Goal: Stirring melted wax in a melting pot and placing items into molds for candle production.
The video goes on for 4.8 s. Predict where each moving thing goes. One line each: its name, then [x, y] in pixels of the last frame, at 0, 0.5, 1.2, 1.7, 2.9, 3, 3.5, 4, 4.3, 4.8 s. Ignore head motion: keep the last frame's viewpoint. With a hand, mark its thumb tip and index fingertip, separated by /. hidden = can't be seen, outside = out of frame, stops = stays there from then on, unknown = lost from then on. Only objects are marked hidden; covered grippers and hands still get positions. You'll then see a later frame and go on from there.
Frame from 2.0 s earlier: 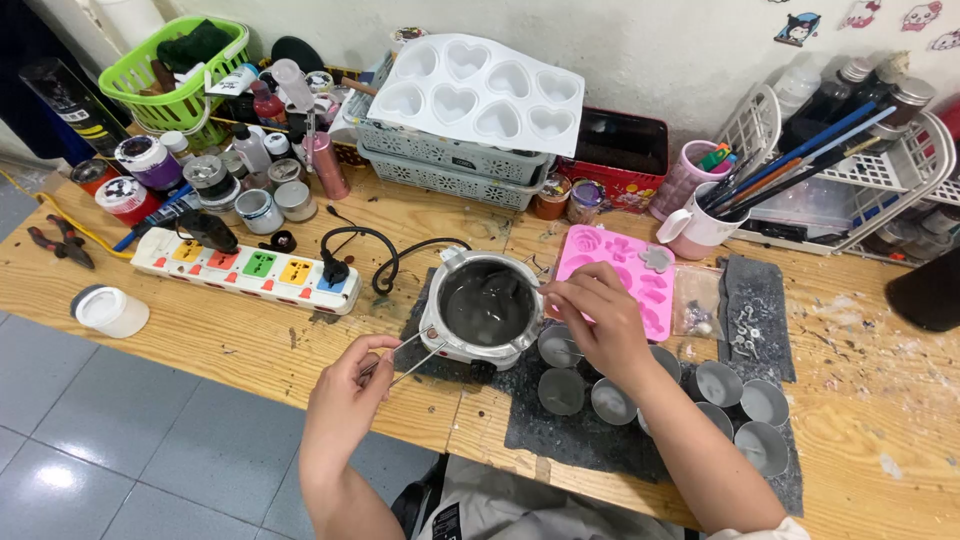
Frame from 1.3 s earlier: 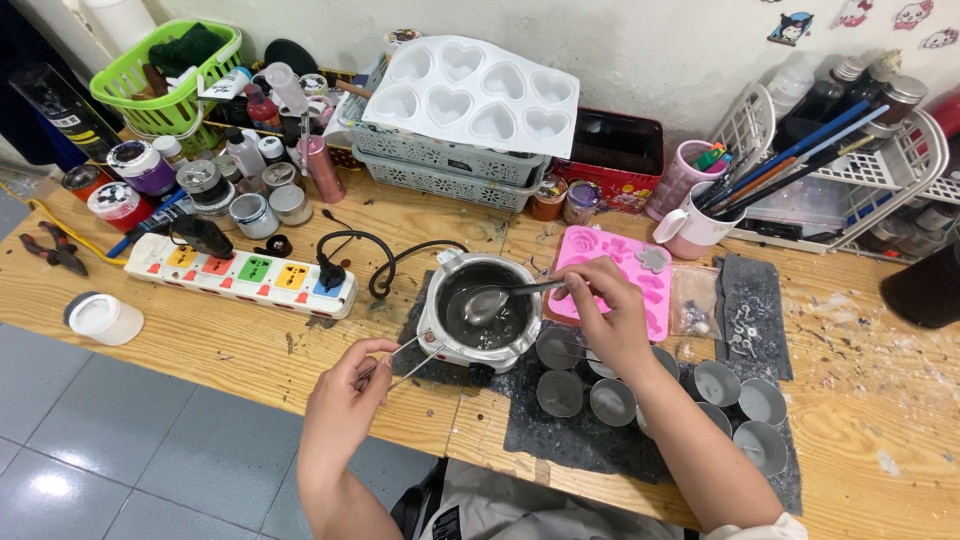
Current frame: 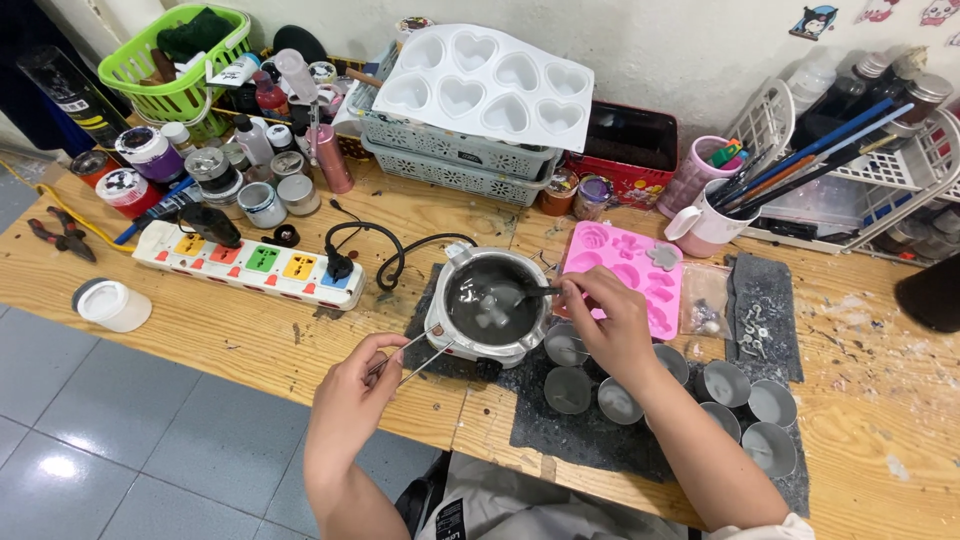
right hand: [567, 288]/[559, 281] [570, 281]/[558, 282] [564, 285]/[551, 286] [554, 292]/[543, 289] [555, 300]/[552, 288] [555, 298]/[551, 289] [582, 273]/[572, 267] [568, 287]/[561, 284] [570, 282]/[555, 287] [573, 279]/[563, 274]

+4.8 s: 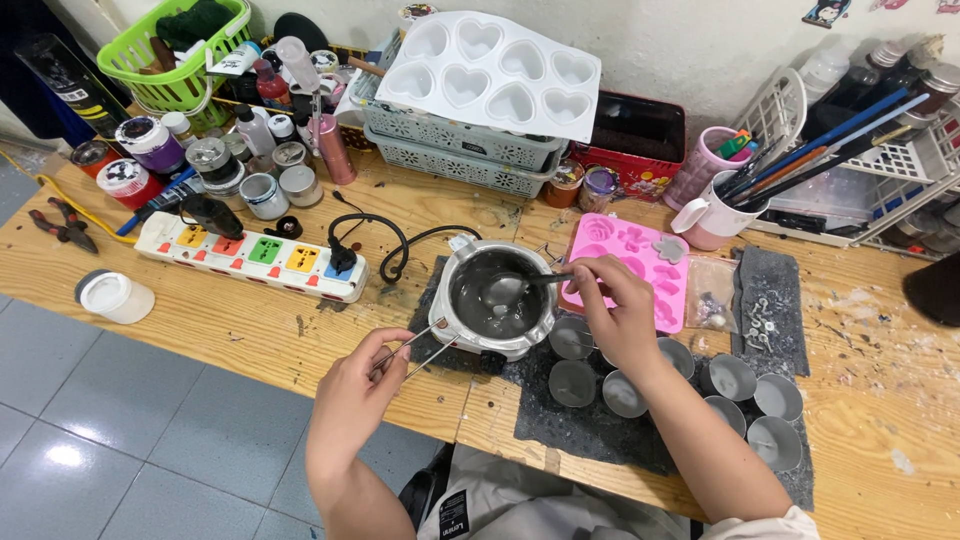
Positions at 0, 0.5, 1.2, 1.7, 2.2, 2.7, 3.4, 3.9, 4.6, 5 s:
right hand: [578, 271]/[568, 266] [577, 273]/[562, 279] [576, 277]/[562, 277] [575, 276]/[562, 280] [575, 278]/[565, 277] [578, 279]/[569, 273] [601, 264]/[589, 259] [576, 277]/[567, 275] stops

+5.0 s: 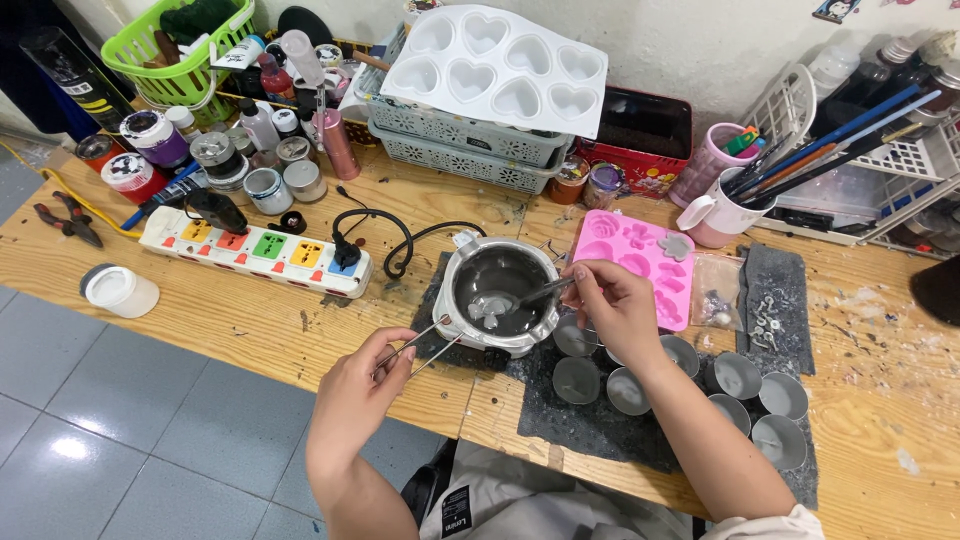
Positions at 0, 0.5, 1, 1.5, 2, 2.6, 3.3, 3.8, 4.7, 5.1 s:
metal spoon: [550, 288] [557, 281] [553, 285] [555, 285] [554, 288] [553, 287] [554, 276] [559, 271] [557, 279] [555, 289]
right hand: [581, 273]/[566, 275] [582, 270]/[570, 269] [582, 271]/[569, 270] [579, 270]/[567, 271] [578, 274]/[565, 274] [579, 272]/[566, 272] [574, 282]/[570, 273] [606, 259]/[590, 256] [588, 271]/[578, 267] [577, 276]/[567, 274]

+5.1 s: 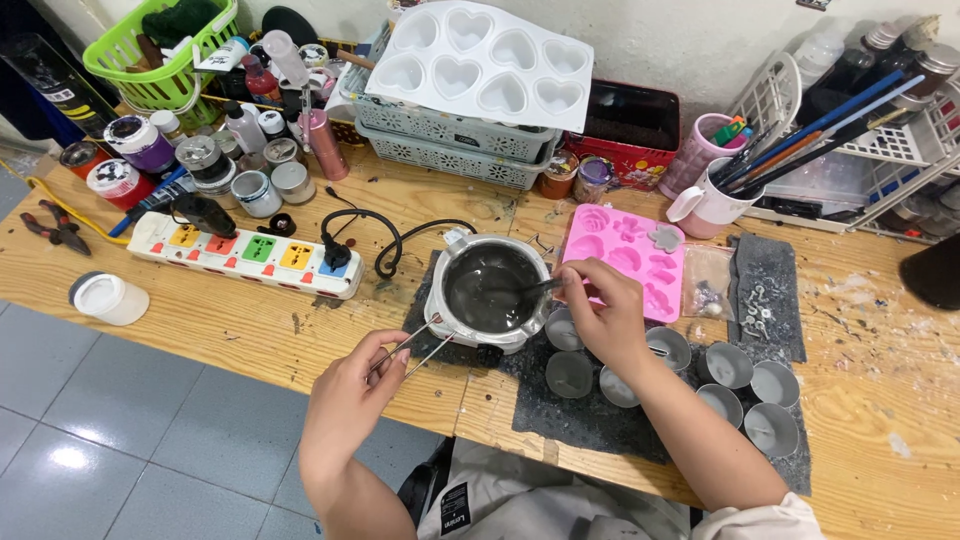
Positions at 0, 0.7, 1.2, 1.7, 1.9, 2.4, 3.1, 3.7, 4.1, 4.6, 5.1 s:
left hand: [407, 358]/[402, 341] [408, 359]/[403, 342] [409, 359]/[404, 341] [408, 360]/[404, 343] [408, 360]/[405, 343] [408, 360]/[405, 341] [410, 361]/[405, 343] [409, 360]/[405, 344] [410, 361]/[405, 343] [409, 362]/[405, 342] [430, 382]/[421, 356]
right hand: [567, 271]/[558, 270] [585, 265]/[578, 261] [567, 273]/[554, 272] [587, 262]/[577, 256] [573, 275]/[566, 272] [567, 291]/[563, 285] [585, 264]/[575, 261] [563, 296]/[558, 283] [561, 280]/[551, 277] [588, 263]/[575, 261] [567, 292]/[561, 286]

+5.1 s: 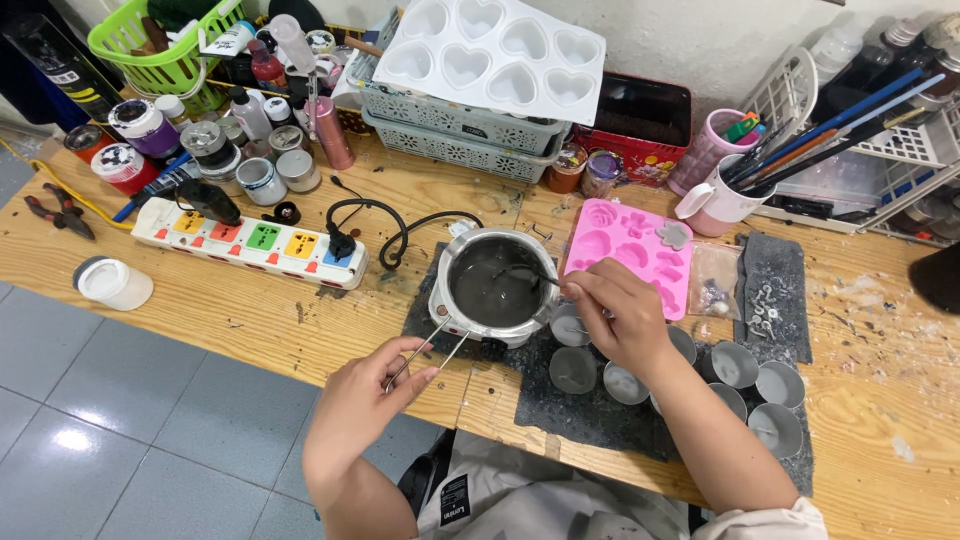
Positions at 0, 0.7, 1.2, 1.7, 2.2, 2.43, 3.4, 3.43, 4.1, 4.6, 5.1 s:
left hand: [433, 374]/[424, 347] [434, 376]/[422, 349] [434, 379]/[423, 349] [433, 378]/[422, 348] [433, 378]/[422, 349] [435, 378]/[422, 349] [434, 376]/[422, 349] [434, 376]/[422, 349] [434, 373]/[425, 350] [429, 369]/[422, 348] [438, 383]/[426, 380]
right hand: [574, 287]/[568, 280] [594, 261]/[578, 262] [580, 280]/[572, 278] [588, 262]/[570, 264] [577, 288]/[571, 280] [573, 281]/[563, 283] [577, 273]/[564, 271] [578, 271]/[565, 270] [572, 271]/[560, 271] [570, 277]/[555, 271] [578, 281]/[561, 280]

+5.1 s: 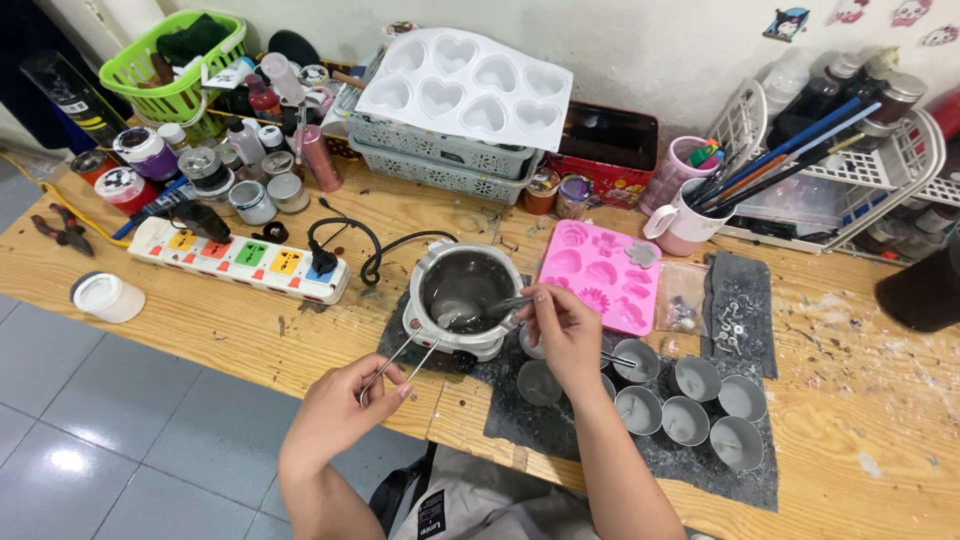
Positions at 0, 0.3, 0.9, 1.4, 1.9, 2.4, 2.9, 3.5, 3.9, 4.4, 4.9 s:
left hand: [406, 392]/[395, 389] [399, 384]/[396, 376] [387, 367]/[381, 341] [371, 372]/[387, 372] [375, 373]/[389, 372] [380, 375]/[390, 372] [383, 383]/[391, 378] [384, 381]/[388, 378] [386, 385]/[386, 379] stops
right hand: [540, 294]/[525, 293] [547, 289]/[533, 285] [537, 277]/[527, 277] [527, 289]/[517, 287] [534, 286]/[526, 280] [525, 299]/[520, 296] [541, 292]/[526, 290] [526, 305]/[522, 300] [535, 301]/[520, 302] [523, 309]/[518, 300] [537, 301]/[523, 303]

